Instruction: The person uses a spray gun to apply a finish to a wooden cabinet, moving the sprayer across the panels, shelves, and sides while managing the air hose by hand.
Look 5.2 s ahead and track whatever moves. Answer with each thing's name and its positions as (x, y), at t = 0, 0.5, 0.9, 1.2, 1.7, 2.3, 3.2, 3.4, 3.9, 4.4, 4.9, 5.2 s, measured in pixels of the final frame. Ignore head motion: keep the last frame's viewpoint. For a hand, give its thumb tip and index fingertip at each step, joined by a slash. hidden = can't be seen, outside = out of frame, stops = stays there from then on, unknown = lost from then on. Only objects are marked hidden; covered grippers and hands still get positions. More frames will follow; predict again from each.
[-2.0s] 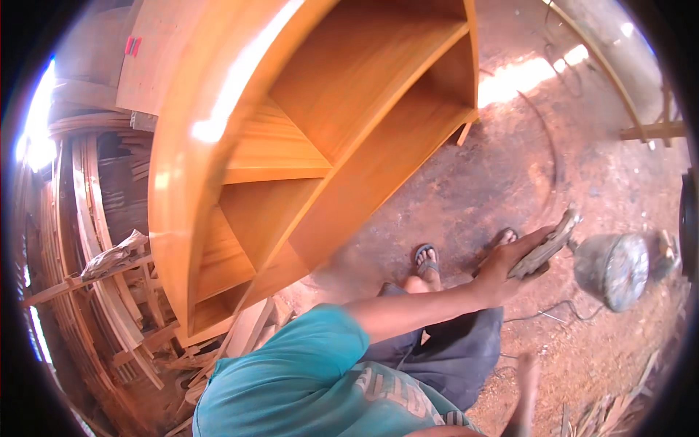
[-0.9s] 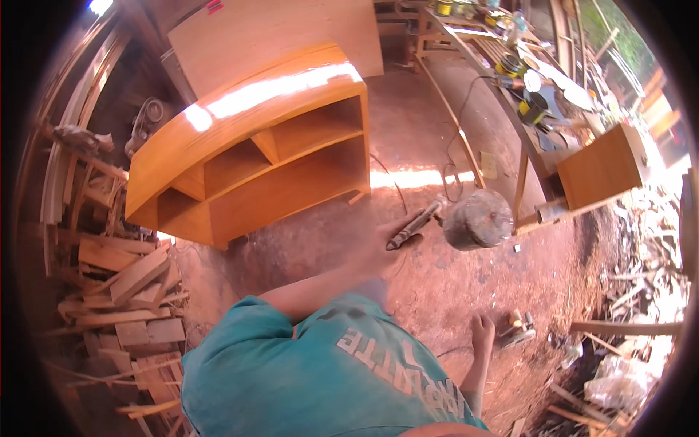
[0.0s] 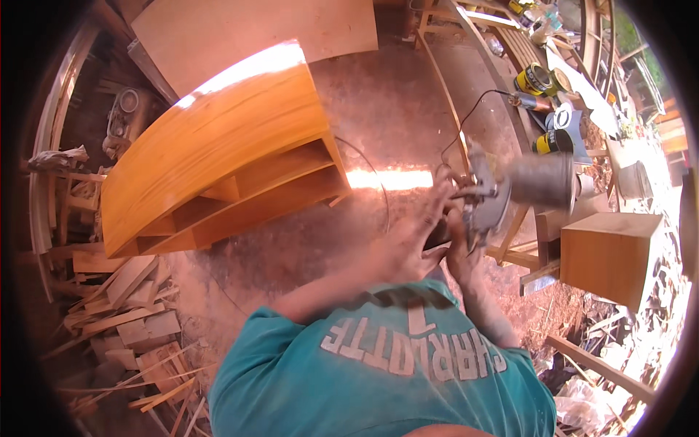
metal spray gun with cup: (497, 197) (594, 42) outside outside outside outside (147, 62) (182, 52) (185, 54) (161, 68) (79, 135) (66, 195)
red air hose: (384, 197) (452, 157) (429, 130) (402, 93) (365, 59) (302, 50) (217, 71) (206, 40) (166, 77) (152, 71) (181, 116) (181, 133)
left hand: (445, 266)/(441, 179) (431, 156)/(426, 154) (377, 169)/(374, 169) (360, 137)/(358, 139) (353, 114)/(351, 119) (336, 72)/(338, 76) (250, 33)/(250, 41) (206, 31)/(213, 31) (168, 46)/(171, 50) (166, 53)/(165, 59) (245, 60)/(246, 64) (250, 59)/(254, 57)
right hand: (443, 219)/(442, 198) (588, 41)/(559, 17) outside outside outside outside (162, 47)/(160, 53) (176, 48)/(176, 52) (177, 51)/(181, 54) (164, 58)/(166, 61) (88, 129)/(93, 132) (73, 191)/(78, 193)

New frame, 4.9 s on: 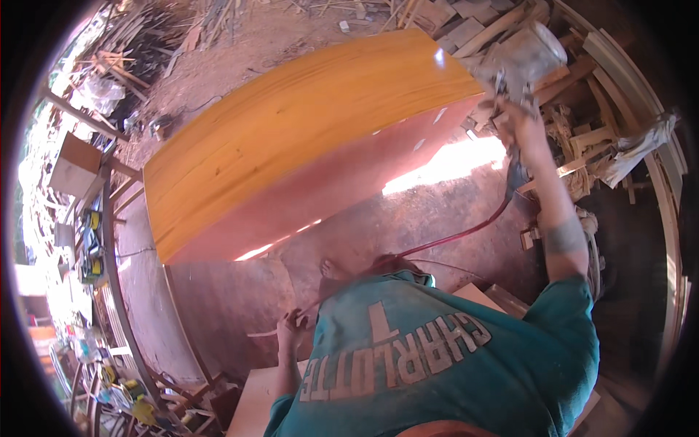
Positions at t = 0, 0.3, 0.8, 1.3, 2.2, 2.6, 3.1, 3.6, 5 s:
metal spray gun with cup: (516, 79) (484, 18) (431, 8) (338, 16) (139, 137) (170, 109) (322, 17) (431, 1) (139, 147)
red air hose: (421, 248) (414, 222) (432, 194) (365, 225) (249, 298) (273, 287) (344, 232) (402, 195) (237, 305)
left hand: (302, 317)/(301, 312) (278, 309)/(284, 316) (310, 309)/(319, 326) (256, 361)/(272, 364) (283, 432)/(299, 429) (266, 423)/(284, 421) (240, 365)/(252, 368) (259, 315)/(273, 330) (239, 412)/(251, 412)
right hand: (501, 99)/(490, 108) (475, 28)/(473, 37) (428, 18)/(437, 23) (331, 31)/(343, 36) (126, 147)/(132, 150) (162, 123)/(168, 127) (308, 32)/(318, 37) (420, 10)/(427, 16) (131, 156)/(137, 153)

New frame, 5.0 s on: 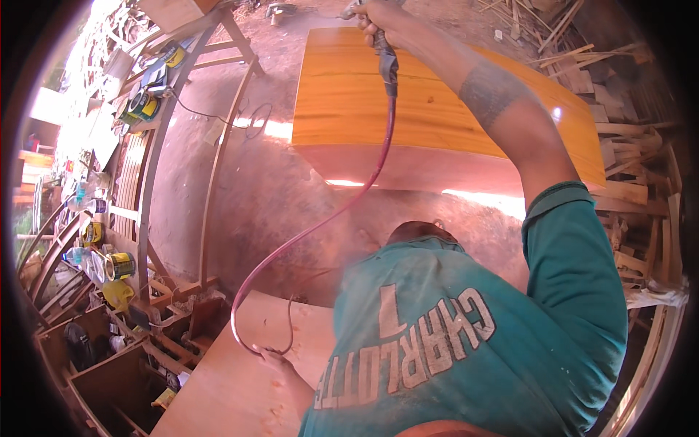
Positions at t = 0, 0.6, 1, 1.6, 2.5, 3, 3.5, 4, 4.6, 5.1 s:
metal spray gun with cup: (369, 9) (518, 45) (593, 90) (621, 117) (443, 26) (382, 30) (545, 73) (612, 122) (609, 125) (503, 60)
red air hose: (311, 228) (394, 226) (470, 220) (514, 223) (349, 223) (305, 232) (401, 223) (478, 224) (481, 232) (373, 228)
left hand: (252, 344)/(266, 349) (254, 300)/(264, 312) (305, 253)/(310, 272) (381, 233)/(377, 255) (258, 315)/(272, 327) (262, 339)/(278, 347) (276, 289)/(278, 293) (348, 241)/(339, 258) (348, 241)/(341, 257) (262, 290)/(266, 300)
right hand: (348, 8)/(359, 12) (502, 49)/(512, 60) (579, 94)/(583, 103) (607, 119)/(610, 130) (421, 35)/(428, 45) (355, 42)/(361, 50) (525, 76)/(532, 86) (600, 122)/(602, 130) (596, 126)/(597, 133) (485, 66)/(494, 79)

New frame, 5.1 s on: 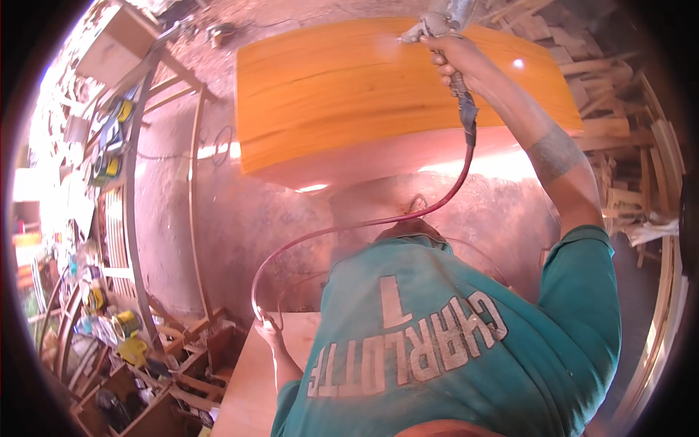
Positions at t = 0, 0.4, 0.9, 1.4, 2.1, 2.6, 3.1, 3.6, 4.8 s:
metal spray gun with cup: (439, 26) (287, 42) (437, 36) (566, 69) (581, 81) (441, 46) (282, 67) (498, 65) (573, 94)
red air hose: (355, 226) (305, 238) (357, 225) (451, 206) (475, 216) (373, 233) (322, 241) (402, 229) (454, 230)
left hand: (261, 312)/(268, 320) (269, 335)/(286, 344) (266, 306)/(276, 320) (323, 252)/(320, 271) (335, 249)/(331, 262) (257, 302)/(263, 319) (266, 322)/(280, 335) (276, 287)/(278, 295) (304, 255)/(301, 267)
right hand: (421, 38)/(435, 49) (270, 62)/(284, 67) (419, 50)/(432, 61) (554, 73)/(559, 83) (567, 87)/(571, 96) (425, 60)/(442, 74) (270, 86)/(288, 95) (483, 78)/(491, 90) (559, 104)/(563, 115)

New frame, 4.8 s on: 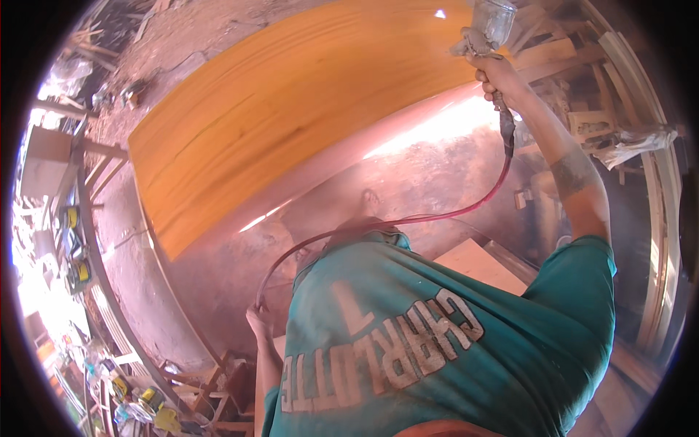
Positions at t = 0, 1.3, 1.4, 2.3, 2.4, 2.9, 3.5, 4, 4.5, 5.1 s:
metal spray gun with cup: (483, 37) (315, 95) (381, 70) (534, 50) (518, 48) (271, 137) (159, 242) (416, 95) (536, 69) (569, 85)
red air hose: (399, 222) (349, 252) (360, 243) (440, 213) (425, 219) (335, 261) (314, 267) (365, 251) (428, 213) (469, 185)
left hand: (261, 297)/(263, 307) (244, 329)/(251, 339) (242, 317)/(248, 326) (292, 274)/(290, 287) (281, 281)/(281, 295) (241, 335)/(247, 340) (251, 344)/(264, 356) (243, 308)/(247, 319) (299, 267)/(295, 280) (362, 220)/(354, 236)
right hand: (468, 56)/(477, 68) (304, 129)/(335, 136) (364, 102)/(392, 111) (522, 63)/(528, 73) (506, 66)/(513, 79) (270, 169)/(305, 181) (169, 262)/(190, 265) (400, 123)/(418, 136) (526, 73)/(540, 90) (563, 92)/(556, 96)

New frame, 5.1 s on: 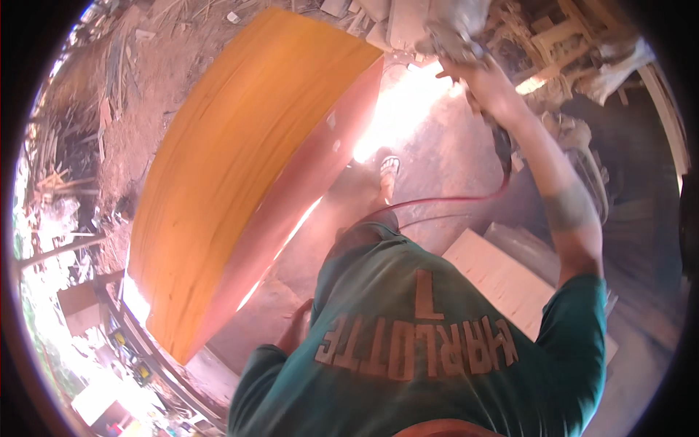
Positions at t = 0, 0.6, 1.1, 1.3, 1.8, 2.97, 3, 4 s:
metal spray gun with cup: (457, 37) (531, 63) (500, 8) outside (468, 2) (439, 55) (440, 57) (351, 284)
red air hose: (421, 200) (389, 163) (412, 145) (422, 139) (433, 145) (483, 147) (483, 149) (395, 335)
left hand: (311, 287)/(313, 299) (372, 216)/(375, 229) (436, 197)/(437, 203) (456, 193)/(456, 199) (467, 179)/(480, 179) (513, 122)/(515, 118) (513, 122)/(514, 118) (447, 397)/(453, 397)
right hand: (446, 60)/(445, 70) (524, 88)/(515, 85) (507, 24)/(497, 27) (496, 15)/(487, 16) (487, 25)/(479, 25) (465, 45)/(461, 63) (466, 46)/(462, 64) (401, 287)/(397, 294)

